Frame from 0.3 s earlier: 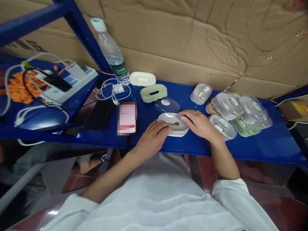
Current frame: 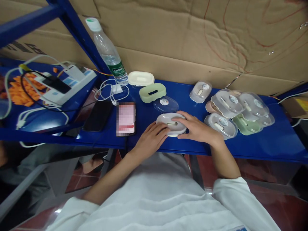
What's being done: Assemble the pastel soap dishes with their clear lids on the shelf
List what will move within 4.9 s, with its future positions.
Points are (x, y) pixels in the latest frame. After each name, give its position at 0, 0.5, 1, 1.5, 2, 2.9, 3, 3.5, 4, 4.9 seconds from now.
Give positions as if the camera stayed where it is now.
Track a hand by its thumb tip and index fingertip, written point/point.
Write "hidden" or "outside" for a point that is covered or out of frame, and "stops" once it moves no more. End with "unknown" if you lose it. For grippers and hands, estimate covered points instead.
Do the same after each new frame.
gray slotted soap dish: (171, 124) (163, 123) (164, 123) (164, 123) (164, 123) (163, 125) (164, 124) (161, 121) (165, 115) (183, 98)
green slotted soap dish: (153, 92) (153, 92) (158, 89) (156, 91) (156, 92) (156, 92) (156, 92) (156, 92) (156, 92) (157, 89)
clear lid with sticker: (166, 105) (166, 105) (166, 105) (173, 103) (176, 105) (162, 120) (162, 120) (160, 117) (164, 111) (183, 95)
left hand: (166, 135)/(171, 131) (153, 117)/(157, 111) (152, 99)/(153, 94) (150, 100)/(153, 94) (157, 132)/(156, 129) (158, 133)/(156, 120) (158, 133)/(156, 120) (157, 130)/(154, 116) (158, 122)/(158, 111) (168, 104)/(169, 91)
right hand: (179, 136)/(172, 120) (168, 135)/(163, 119) (174, 117)/(172, 105) (181, 109)/(180, 105) (178, 114)/(179, 102) (172, 130)/(164, 123) (172, 130)/(163, 121) (171, 124)/(162, 112) (173, 123)/(170, 104) (180, 113)/(177, 107)

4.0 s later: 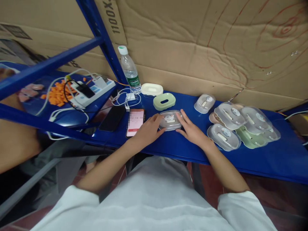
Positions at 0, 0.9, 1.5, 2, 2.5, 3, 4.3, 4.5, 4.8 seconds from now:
gray slotted soap dish: (170, 122) (185, 108) (186, 101) stops
green slotted soap dish: (164, 101) (165, 99) (166, 119) (178, 115) (169, 121) (168, 121) (170, 119) stops
cream oval tray: (152, 89) (152, 89) (152, 89) (160, 102) hidden hidden hidden hidden hidden
clear lid with sticker: (170, 118) (186, 105) (186, 99) stops
clear lid with sticker: hidden hidden hidden (153, 93) (153, 93) (153, 93) (170, 116) stops
left hand: (163, 128)/(164, 118) (173, 112)/(175, 101) (157, 107)/(161, 106) (158, 109)/(160, 109) (162, 132)/(170, 128) (160, 113)/(164, 110) (170, 125)/(175, 111) (170, 124)/(177, 110) (168, 125)/(174, 110)
right hand: (177, 130)/(175, 113) (184, 121)/(181, 115) (179, 123)/(176, 112) (182, 120)/(182, 118) (171, 134)/(170, 127) (173, 132)/(168, 127) (174, 125)/(175, 109) stops

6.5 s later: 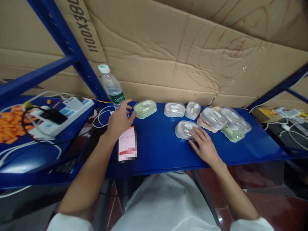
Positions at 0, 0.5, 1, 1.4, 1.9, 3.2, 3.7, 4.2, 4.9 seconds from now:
green slotted soap dish: (145, 109) (145, 109) (148, 110) (151, 118) (154, 117) (144, 107) (143, 106) (142, 106) (139, 106)
clear lid with sticker: (146, 106) (146, 106) (148, 107) (149, 109) (150, 112) stops
gray slotted soap dish: (187, 131) (172, 126) (171, 128) (173, 135) (169, 134) (176, 119) stops
clear lid with sticker: (187, 128) (172, 122) (172, 124) (172, 121) stops
left hand: (135, 112)/(132, 101) (141, 116)/(137, 103) (146, 116)/(141, 108) (147, 115)/(143, 109) (154, 124)/(153, 119) (145, 113)/(146, 111) (143, 112)/(144, 110) (141, 112)/(143, 108) (140, 115)/(141, 107)
right hand: (191, 141)/(188, 130) (174, 133)/(171, 124) (175, 136)/(171, 127) (178, 129)/(174, 122) (170, 144)/(168, 134) (178, 125)/(175, 121) (178, 129)/(175, 121) (178, 129)/(176, 120) (177, 132)/(176, 117)

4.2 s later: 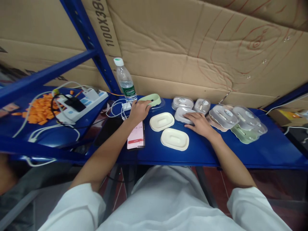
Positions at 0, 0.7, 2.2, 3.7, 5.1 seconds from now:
green slotted soap dish: (150, 100) (148, 100) (149, 97) (146, 93) (147, 96)
gray slotted soap dish: (184, 115) (184, 117) (185, 112) (155, 103) (160, 99)
clear lid with sticker: (182, 116) (182, 116) (182, 116) (150, 107) hidden
cream oval tray: (175, 139) (175, 139) (175, 139) (175, 139) (179, 128)
left hand: (150, 105)/(151, 102) (148, 108)/(150, 101) (148, 105)/(149, 99) (144, 100)/(145, 93) (162, 119)/(164, 114)
right hand: (185, 125)/(183, 116) (184, 128)/(183, 113) (187, 119)/(188, 109) (158, 106)/(156, 98) (182, 129)/(180, 125)

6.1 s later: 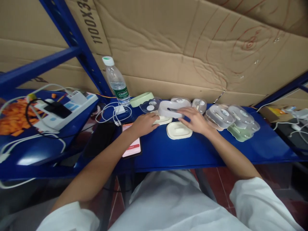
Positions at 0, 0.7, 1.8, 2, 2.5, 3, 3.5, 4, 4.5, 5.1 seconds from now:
green slotted soap dish: (141, 99) (141, 99) (144, 98) (144, 96) (168, 112) (152, 101) (146, 102) stops
gray slotted soap dish: (170, 109) (180, 127) (176, 134) (176, 134) (176, 134) (176, 134) (176, 134) (176, 134) (177, 134) (175, 131)
clear lid with sticker: (149, 107) (149, 107) (149, 107) (149, 107) (149, 107) (149, 107) (160, 112) (175, 117) (178, 131) (176, 128)
left hand: (158, 124)/(159, 120) (158, 119)/(159, 117) (141, 105)/(140, 99) (140, 104)/(140, 99) (162, 119)/(163, 114) (149, 108)/(149, 102) (163, 119)/(162, 118) (168, 121)/(163, 122) (169, 141)/(173, 129) (167, 140)/(171, 127)
right hand: (179, 119)/(175, 113) (184, 138)/(181, 131) (179, 126)/(177, 126) (180, 125)/(178, 125) (183, 124)/(182, 109) (180, 128)/(175, 118) (180, 127)/(176, 115) (175, 134)/(179, 110) (188, 142)/(179, 127) (182, 138)/(174, 122)

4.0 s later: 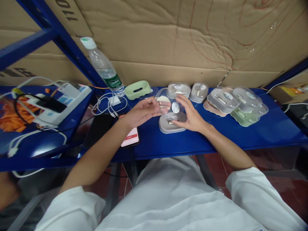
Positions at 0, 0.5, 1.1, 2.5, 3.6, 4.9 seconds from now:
green slotted soap dish: (138, 90) (138, 90) (138, 90) (138, 90) (162, 115) (160, 114)
cream oval tray: (163, 102) (163, 102) (163, 102) (157, 102) (164, 117) hidden
clear lid with sticker: (150, 93) (150, 93) (150, 93) (150, 93) (150, 93) (161, 110)
gray slotted soap dish: (172, 124) (174, 123) (172, 119) (189, 106) stops
clear lid with sticker: (169, 104) (174, 119) (172, 116) (190, 103) stops
left hand: (161, 108)/(157, 111) (165, 129)/(169, 117) (165, 129)/(168, 116) (152, 107)/(153, 102) (158, 125)/(157, 122) (160, 122)/(165, 105)
right hand: (172, 123)/(174, 96) (186, 130)/(176, 115) (179, 126)/(171, 110) (174, 123)/(164, 115) (169, 123)/(164, 117) (171, 120)/(164, 108)

